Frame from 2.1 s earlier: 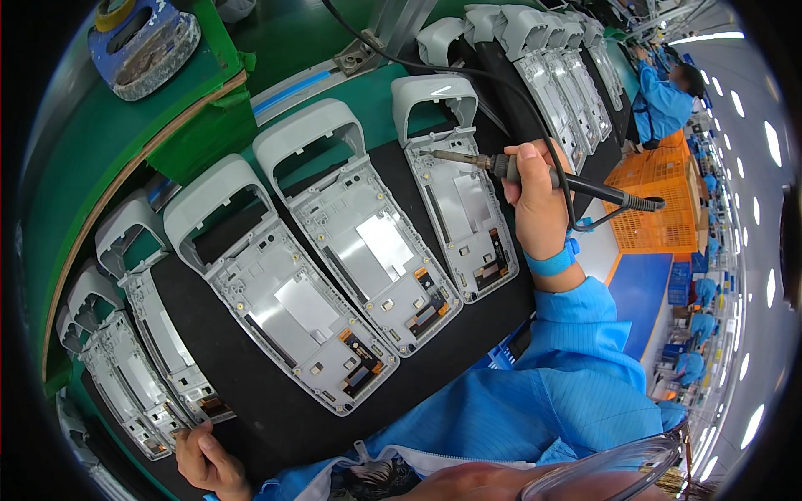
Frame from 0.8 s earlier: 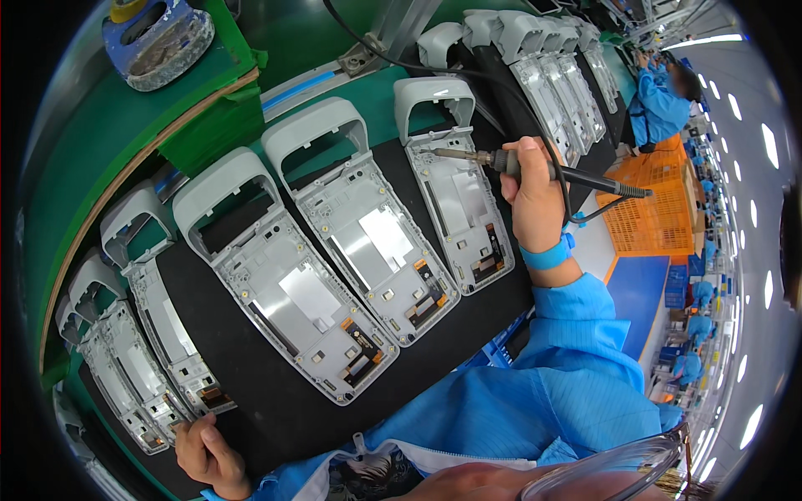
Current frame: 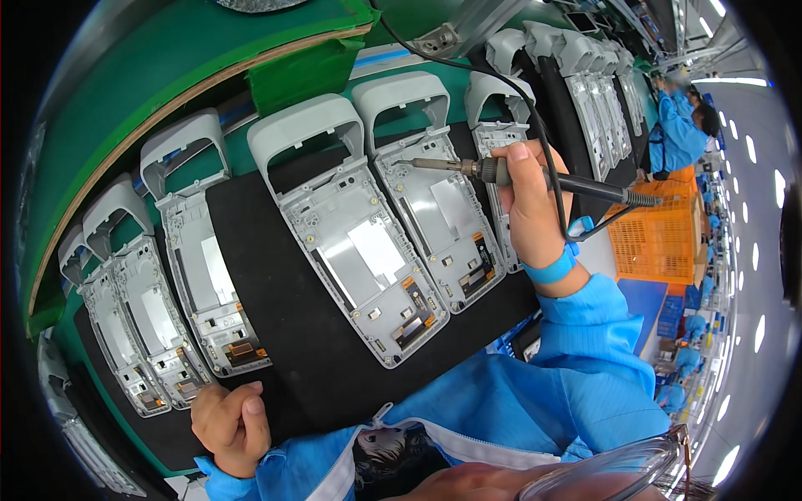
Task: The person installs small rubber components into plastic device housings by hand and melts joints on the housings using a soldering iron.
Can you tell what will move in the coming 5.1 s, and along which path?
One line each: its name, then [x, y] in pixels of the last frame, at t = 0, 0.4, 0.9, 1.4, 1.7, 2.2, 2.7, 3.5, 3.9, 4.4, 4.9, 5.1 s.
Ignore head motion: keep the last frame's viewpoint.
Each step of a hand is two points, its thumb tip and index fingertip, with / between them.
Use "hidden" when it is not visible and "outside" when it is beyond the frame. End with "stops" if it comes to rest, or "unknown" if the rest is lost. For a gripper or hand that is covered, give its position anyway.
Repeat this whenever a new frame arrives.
soldering iron: [526, 175] [525, 174] [523, 173] [523, 179] [480, 186] [447, 199] [447, 199] [533, 215] [370, 251] [259, 185] stops
left hand: [253, 394]/[252, 386] [256, 397]/[253, 389] [256, 397]/[254, 389] [258, 400]/[255, 392] [265, 403]/[261, 395] [279, 410]/[273, 403] [278, 408]/[273, 400] [306, 367]/[267, 340] [305, 354]/[275, 325] [263, 392]/[243, 362] [238, 389]/[217, 366] [237, 389]/[218, 369]

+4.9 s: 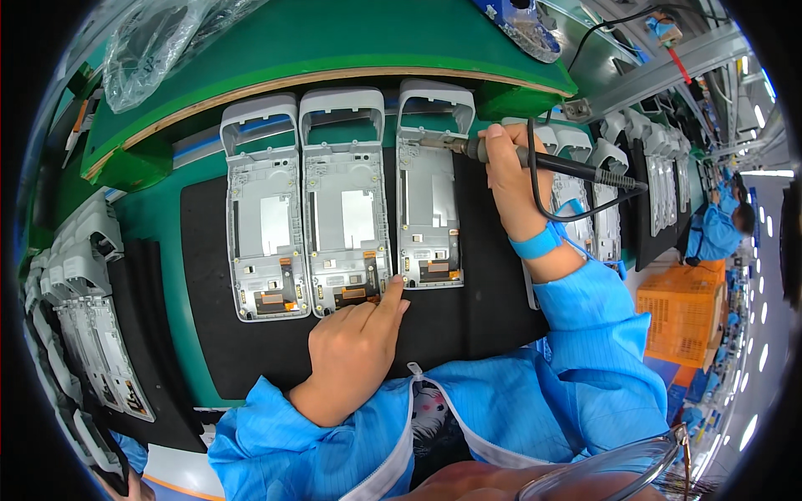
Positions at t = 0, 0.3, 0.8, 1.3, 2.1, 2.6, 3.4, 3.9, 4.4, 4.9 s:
soldering iron: [511, 154] [514, 155] [512, 154] [513, 155] [428, 153] [423, 149] [427, 151] [318, 149] [305, 145] [304, 146]
left hand: [399, 309]/[399, 279] [400, 309]/[399, 281] [399, 310]/[399, 282] [400, 310]/[400, 282] [262, 315]/[249, 293] [238, 311]/[223, 294] [240, 310]/[230, 295] [249, 312]/[236, 294] [250, 313]/[237, 294] unknown
right hand: [490, 128]/[488, 147] [492, 129]/[489, 149] [490, 129]/[487, 146] [491, 130]/[489, 148] [401, 125]/[407, 150] [394, 124]/[402, 145] [399, 127]/[403, 148] [292, 127]/[306, 150] [281, 128]/[299, 148] [280, 128]/[298, 149]

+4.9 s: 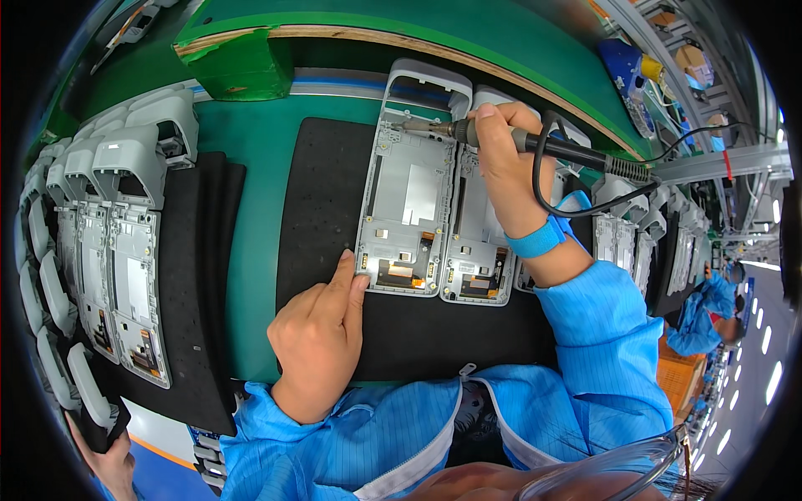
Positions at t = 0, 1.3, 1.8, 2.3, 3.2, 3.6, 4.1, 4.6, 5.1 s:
soldering iron: [509, 137] [662, 79] [652, 70] stops
black foam mat with three housings: [612, 240] [612, 240] [612, 240] [627, 303] [629, 322] [571, 346] [507, 264] [626, 319] [655, 312]
black foam mat with three housings: [449, 244] [449, 244] [449, 244] [449, 244] [449, 244] [449, 244] [396, 289] [568, 323] [611, 308]
right hand: [482, 108]/[477, 133] [656, 54]/[647, 64] [670, 270]/[657, 249] [639, 341]/[632, 351] [652, 330]/[638, 323] [606, 328]/[586, 324] [551, 286]/[551, 265] [625, 312]/[625, 296] [626, 321]/[636, 313]

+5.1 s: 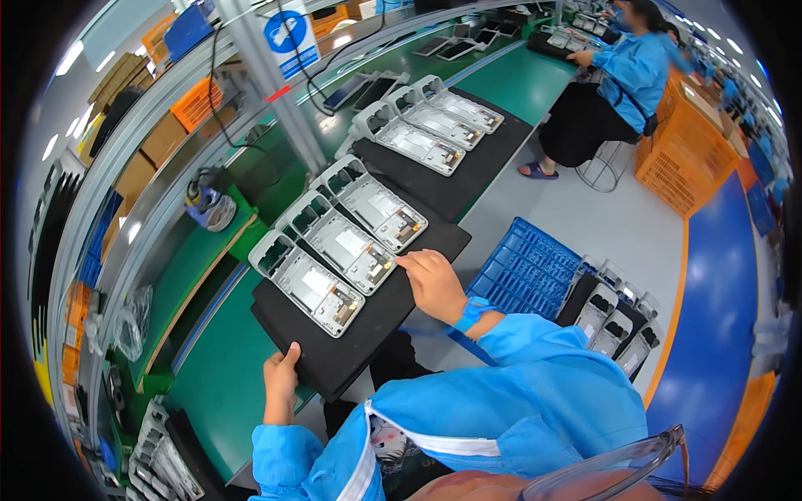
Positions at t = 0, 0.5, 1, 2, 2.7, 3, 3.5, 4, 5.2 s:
black foam mat with three housings: [353, 269] [379, 229] [450, 154] [425, 136] stops
black foam mat with three housings: [332, 313] [353, 276] [436, 184] hidden hidden hidden hidden hidden hidden
left hand: [296, 342]/[295, 361] [323, 306]/[323, 325] [420, 189]/[413, 210] outside unknown
right hand: [414, 273]/[403, 260] [441, 230]/[430, 218] [505, 144]/[498, 138] [233, 494]/[242, 494] outside outside outside outside [214, 480]/[209, 477]

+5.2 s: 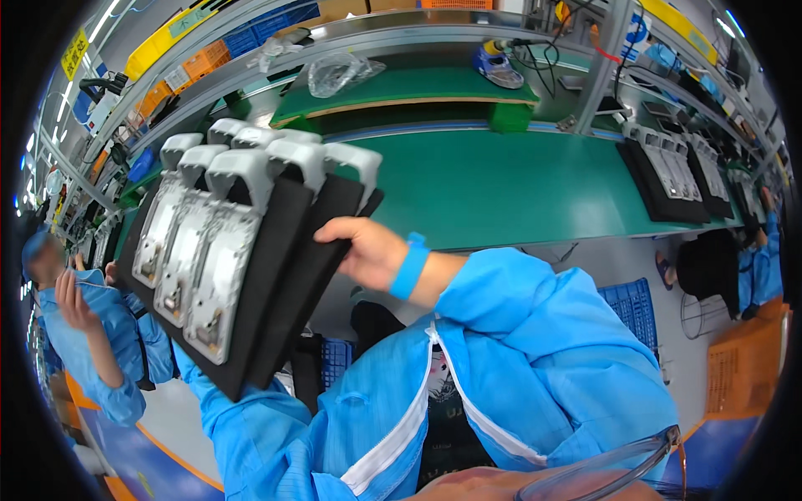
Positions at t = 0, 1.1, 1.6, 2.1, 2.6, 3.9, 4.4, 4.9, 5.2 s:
soldering iron: [506, 44] [506, 44] [506, 44] [506, 44] [506, 44] [591, 103] [547, 166] [483, 151] [469, 143]
stack of foam mats with housings: [232, 257] [396, 211] [395, 211] [401, 194] [401, 194] [401, 194] [401, 194] [397, 198] [396, 199]
left hand: [147, 295]/[159, 267] [301, 266]/[314, 267] [290, 281]/[294, 288] [367, 167]/[378, 155] [311, 77]/[311, 81] [304, 133]/[302, 142] [279, 240]/[284, 241] [304, 236]/[293, 222] [300, 241]/[290, 227]
right hand: [322, 232]/[310, 227] [489, 161]/[486, 157] [479, 190]/[488, 161] [505, 166]/[504, 148] [529, 159]/[526, 153] [601, 94]/[587, 100] [563, 150]/[533, 160] [486, 150]/[485, 152] [476, 140]/[473, 150]

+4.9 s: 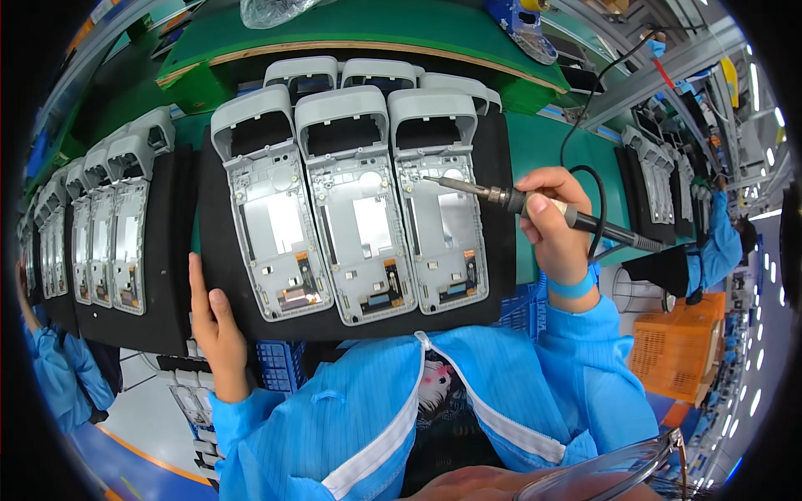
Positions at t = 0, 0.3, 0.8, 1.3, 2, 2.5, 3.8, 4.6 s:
soldering iron: [544, 208] [515, 179] [500, 189] [505, 184] [499, 181] [515, 185] [376, 179] [219, 184]
stack of foam mats with housings: [361, 225] [357, 222] [353, 225] [354, 225] [353, 225] [348, 228] [350, 229] [342, 224]
left hand: [218, 288]/[197, 257] [213, 288]/[195, 258] [215, 268]/[206, 247] [213, 270]/[206, 249] [213, 269]/[204, 249] [211, 273]/[203, 251] [220, 264]/[215, 241] [228, 264]/[223, 240]
right hand: [538, 194]/[525, 184] [524, 170]/[505, 175] [496, 193]/[503, 188] [504, 184]/[508, 187] [508, 176]/[511, 186] [532, 177]/[522, 186] [405, 170]/[417, 175] [277, 165]/[298, 163]

